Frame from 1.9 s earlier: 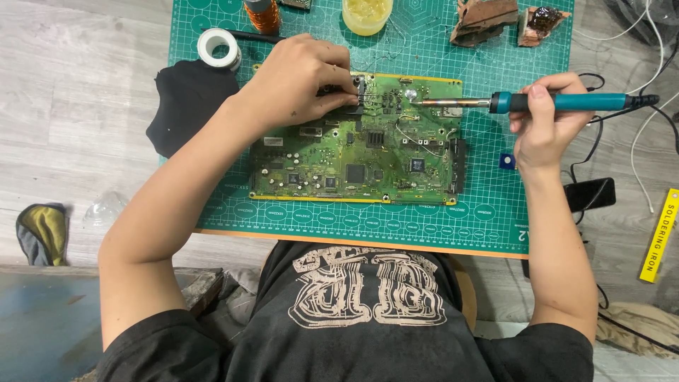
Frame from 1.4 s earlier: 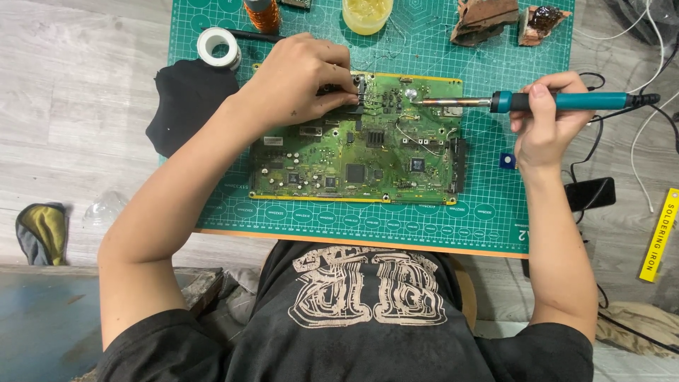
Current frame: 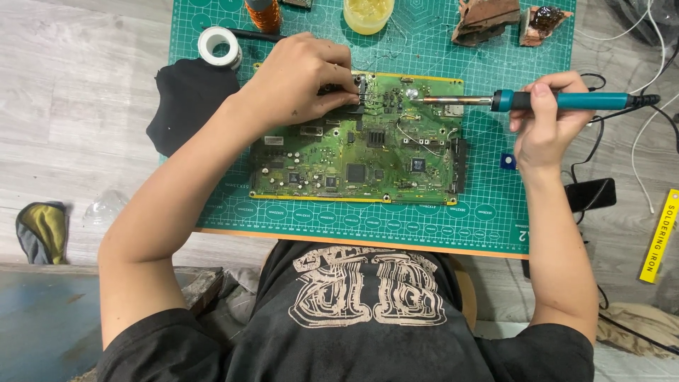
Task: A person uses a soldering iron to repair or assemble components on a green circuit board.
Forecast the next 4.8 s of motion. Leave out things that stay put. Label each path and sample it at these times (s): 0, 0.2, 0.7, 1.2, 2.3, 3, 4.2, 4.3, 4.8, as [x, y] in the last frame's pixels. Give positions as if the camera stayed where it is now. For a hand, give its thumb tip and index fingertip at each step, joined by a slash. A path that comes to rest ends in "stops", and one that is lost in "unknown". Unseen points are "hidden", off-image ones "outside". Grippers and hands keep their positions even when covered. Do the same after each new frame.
teal soldering iron: [530, 101] [528, 99] [529, 100] [530, 101] [532, 100] [533, 101] [556, 71] [555, 68] [592, 42]
curved metal tweezers: [362, 97] [361, 96] [362, 96] [361, 97] [361, 97] [362, 97] [369, 68] [365, 63] [350, 47]
left hand: [360, 98]/[351, 92] [360, 98]/[351, 92] [358, 97]/[351, 92] [359, 98]/[351, 93] [360, 98]/[350, 93] [360, 98]/[351, 93] [363, 69]/[349, 74] [359, 66]/[347, 69] [374, 129]/[339, 67]
right hand: [539, 84]/[533, 94] [537, 83]/[533, 91] [537, 83]/[533, 93] [539, 83]/[534, 94] [541, 83]/[537, 94] [541, 83]/[537, 93] [591, 56]/[566, 70] [592, 49]/[562, 64] [620, 38]/[599, 37]

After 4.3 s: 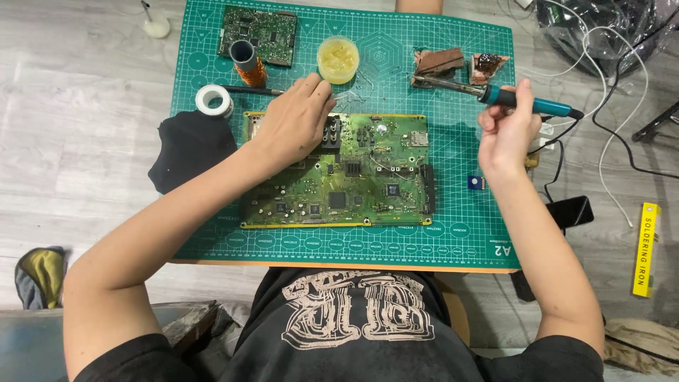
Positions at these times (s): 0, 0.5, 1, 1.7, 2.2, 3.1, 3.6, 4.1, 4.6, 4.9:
teal soldering iron: [499, 97] [520, 76] [515, 107] [537, 105] [525, 101] [522, 101] [524, 107] [502, 97] [498, 99] [496, 101]
large green circuit board: [337, 170] [339, 164] [346, 158] [347, 157] [347, 156] [348, 157] [345, 157] [351, 175] stops
curved metal tweezers: [337, 99] [324, 86] [314, 66] [313, 78] [314, 80] [315, 81] [312, 73] [328, 94] [346, 119] [347, 118]
left hand: [332, 101]/[323, 104] [349, 154]/[315, 103] [344, 153]/[305, 87] [344, 160]/[303, 89] [344, 158]/[303, 92] [345, 159]/[305, 93] [343, 155]/[299, 93] [346, 178]/[316, 115] [346, 170]/[333, 125] [346, 170]/[334, 125]
right hand: [525, 81]/[504, 94] [539, 73]/[525, 72] [535, 92]/[518, 101] [567, 93]/[547, 98] [555, 86]/[534, 98] [552, 88]/[531, 98] [550, 96]/[531, 102] [511, 80]/[500, 93] [506, 79]/[496, 92] [503, 80]/[494, 94]

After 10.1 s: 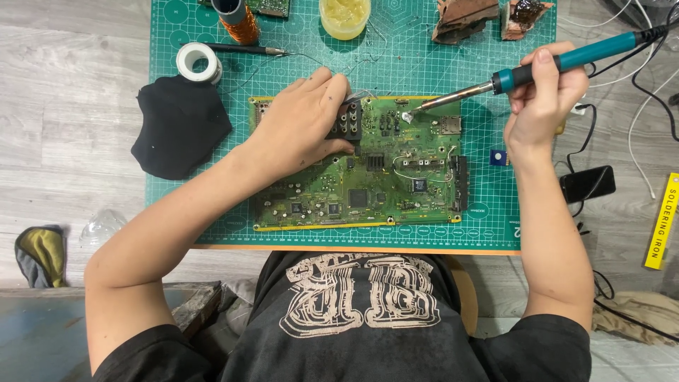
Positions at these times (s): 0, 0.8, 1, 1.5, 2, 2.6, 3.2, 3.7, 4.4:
left hand: [350, 157]/[336, 108] [350, 156]/[336, 108] [350, 156]/[336, 108] [349, 156]/[335, 107] [348, 155]/[336, 107] [348, 155]/[334, 106] [349, 155]/[335, 107] [361, 156]/[334, 106] [371, 134]/[336, 101]
right hand: [542, 50]/[529, 67] [536, 51]/[526, 66] [541, 51]/[529, 66] [535, 53]/[523, 68] [539, 53]/[525, 68] [536, 56]/[524, 69] [539, 58]/[528, 73] [537, 58]/[527, 72] [545, 65]/[532, 76]

